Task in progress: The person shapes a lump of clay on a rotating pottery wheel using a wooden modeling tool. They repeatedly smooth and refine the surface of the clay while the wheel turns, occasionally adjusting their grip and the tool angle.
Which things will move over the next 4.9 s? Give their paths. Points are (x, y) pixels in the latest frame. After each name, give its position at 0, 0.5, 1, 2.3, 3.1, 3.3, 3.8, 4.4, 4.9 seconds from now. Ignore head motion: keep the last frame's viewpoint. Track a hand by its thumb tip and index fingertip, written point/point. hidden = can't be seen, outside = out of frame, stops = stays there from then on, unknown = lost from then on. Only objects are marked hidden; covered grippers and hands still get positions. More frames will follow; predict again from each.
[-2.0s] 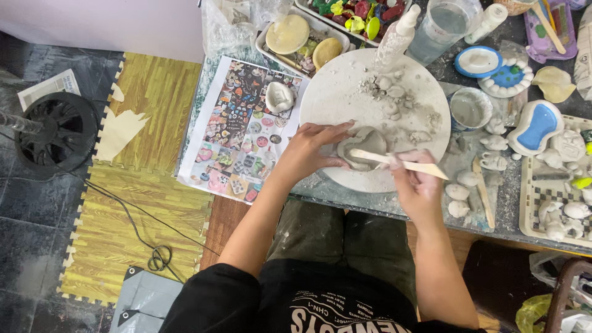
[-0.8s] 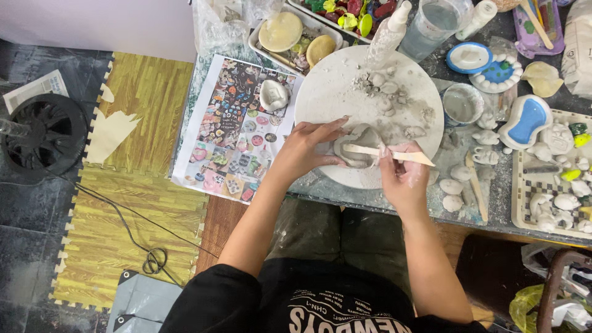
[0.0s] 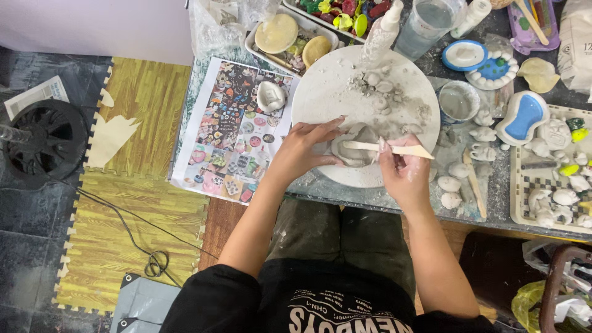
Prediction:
wooden modeling tool: (388, 149) (384, 152) (399, 152) (388, 166) (397, 171) (394, 169) (402, 172) (413, 183) (399, 166)
heart-shaped gray clay dish: (355, 145) (355, 147) (357, 146) (364, 148) (373, 149) stops
left hand: (340, 165)/(342, 118) (339, 165)/(342, 119) (342, 166)/(343, 118) (350, 172)/(353, 120) (364, 178)/(376, 111) stops
right hand: (383, 148)/(387, 150) (377, 153)/(379, 152) (391, 149)/(398, 152) (374, 167)/(392, 164) (389, 176)/(392, 171) (391, 176)/(382, 165) (393, 176)/(401, 174) (401, 184)/(408, 184) (393, 175)/(401, 172)

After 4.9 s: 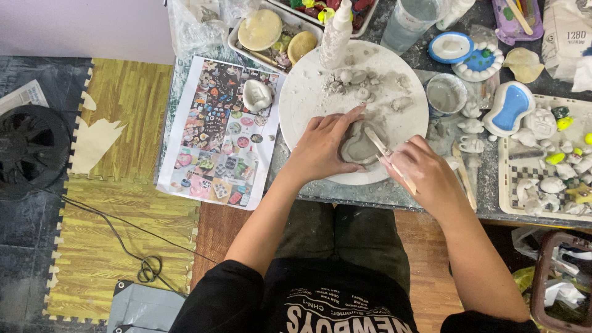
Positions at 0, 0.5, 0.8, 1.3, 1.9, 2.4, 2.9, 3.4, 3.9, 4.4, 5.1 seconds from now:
wooden modeling tool: (390, 160) (420, 143) (405, 131) (408, 142) (401, 147) (408, 160) (432, 151) (403, 174) (399, 162) (361, 151) (354, 154)
heart-shaped gray clay dish: (363, 142) (363, 143) (362, 144) (362, 142) (364, 144) (365, 143) (366, 143) (348, 142) (336, 143) (331, 142) (329, 142)
left hand: (358, 173)/(363, 107) (357, 174)/(367, 103) (354, 175)/(366, 102) (355, 174)/(366, 99) (361, 176)/(380, 107) (363, 174)/(381, 110) (364, 172)/(387, 115) (354, 125)/(362, 81) (312, 132)/(316, 111) (305, 124)/(315, 95) (296, 123)/(297, 86)
right hand: (384, 169)/(392, 166) (414, 145)/(412, 138) (401, 136)/(391, 130) (401, 146)/(402, 138) (394, 149)/(393, 142) (403, 162)/(411, 159) (427, 143)/(423, 150) (403, 163)/(401, 172) (389, 155)/(391, 151) (354, 154)/(355, 146) (348, 155)/(352, 153)

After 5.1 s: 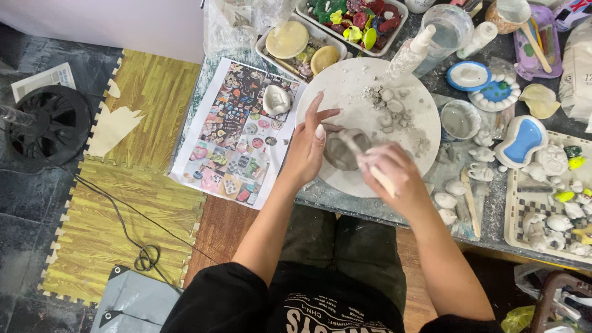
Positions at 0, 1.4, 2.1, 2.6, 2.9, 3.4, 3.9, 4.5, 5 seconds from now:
wooden modeling tool: (368, 164) (403, 121) (408, 157) (387, 162) (387, 156) (382, 163) (380, 167) (415, 160) (396, 169)
left hand: (318, 127)/(321, 93) (323, 129)/(329, 102) (344, 170)/(322, 126) (345, 128)/(350, 105) (345, 126)/(351, 106) (343, 127)/(350, 105) (341, 122)/(349, 106) (326, 111)/(335, 98) (307, 128)/(327, 114)
right hand: (362, 165)/(366, 163) (394, 121)/(395, 116) (404, 155)/(406, 141) (383, 157)/(381, 147) (388, 152)/(387, 146) (380, 159)/(380, 154) (377, 168)/(377, 163) (411, 157)/(410, 148) (390, 158)/(388, 162)

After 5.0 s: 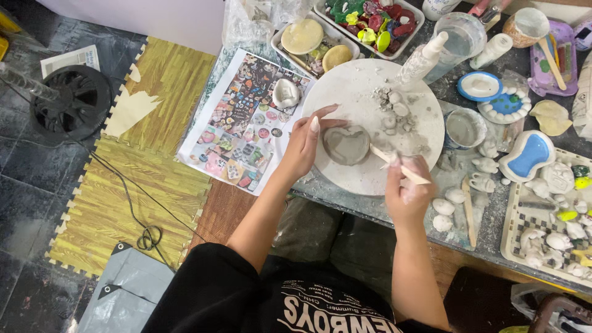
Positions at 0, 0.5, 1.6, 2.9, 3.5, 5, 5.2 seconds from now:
wooden modeling tool: (401, 167) (420, 165) (362, 133) (374, 162) (344, 167) (353, 179) (350, 189)
left hand: (316, 119)/(338, 108) (312, 126)/(320, 110) (309, 128)/(306, 103) (311, 130)/(306, 118) (315, 129)/(313, 115) stops
right hand: (395, 157)/(393, 161) (410, 160)/(407, 158) (364, 137)/(359, 136) (367, 153)/(370, 165) (337, 163)/(344, 163) (344, 177)/(354, 180) (342, 184)/(348, 183)

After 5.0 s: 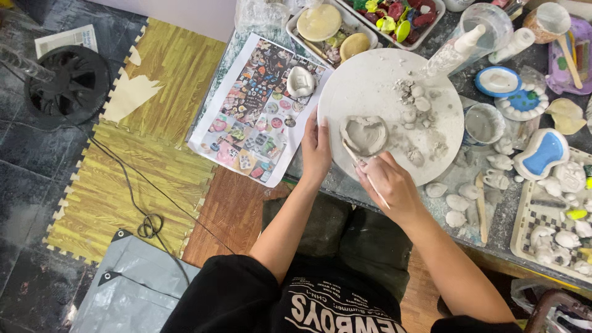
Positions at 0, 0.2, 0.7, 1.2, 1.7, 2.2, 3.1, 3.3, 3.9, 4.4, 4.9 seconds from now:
wooden modeling tool: (366, 176) (364, 185) (373, 180) (383, 183) (400, 163) (399, 165) (416, 143) (404, 149) (405, 139) (396, 140) (390, 156)
left hand: (325, 121)/(321, 106) (324, 121)/(321, 106) (323, 121)/(322, 106) (324, 121)/(322, 106) (354, 164)/(329, 95) (358, 159)/(358, 99) (359, 161)/(358, 96) (359, 161)/(360, 98) (358, 161)/(360, 102) (359, 161)/(357, 96) (361, 163)/(358, 97)
right hand: (357, 173)/(368, 176) (355, 181)/(362, 179) (368, 183)/(371, 178) (374, 183)/(376, 178) (390, 164)/(393, 159) (386, 166)/(391, 163) (408, 144)/(407, 133) (395, 148)/(391, 146) (396, 141)/(392, 139) (390, 143)/(388, 141) (381, 154)/(386, 154)

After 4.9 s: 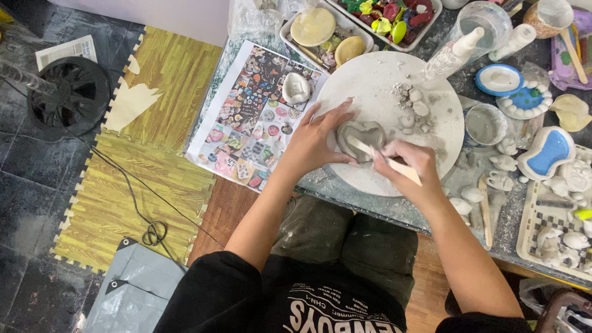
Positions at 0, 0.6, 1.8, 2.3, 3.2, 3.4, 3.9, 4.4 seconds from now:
wooden modeling tool: (385, 160) (390, 162) (375, 158) (379, 165) (390, 159) (386, 164) (385, 168) (384, 177)
left hand: (355, 168)/(349, 101) (355, 166)/(349, 102) (354, 166)/(350, 102) (355, 165)/(350, 100) (355, 171)/(358, 107) (355, 172)/(360, 108) (358, 171)/(373, 110) (364, 173)/(375, 111)
right hand: (376, 158)/(380, 158) (375, 148)/(385, 161) (364, 154)/(378, 160) (367, 161)/(382, 167) (379, 156)/(391, 157) (375, 159)/(386, 163) (373, 158)/(387, 168) (374, 176)/(386, 182)

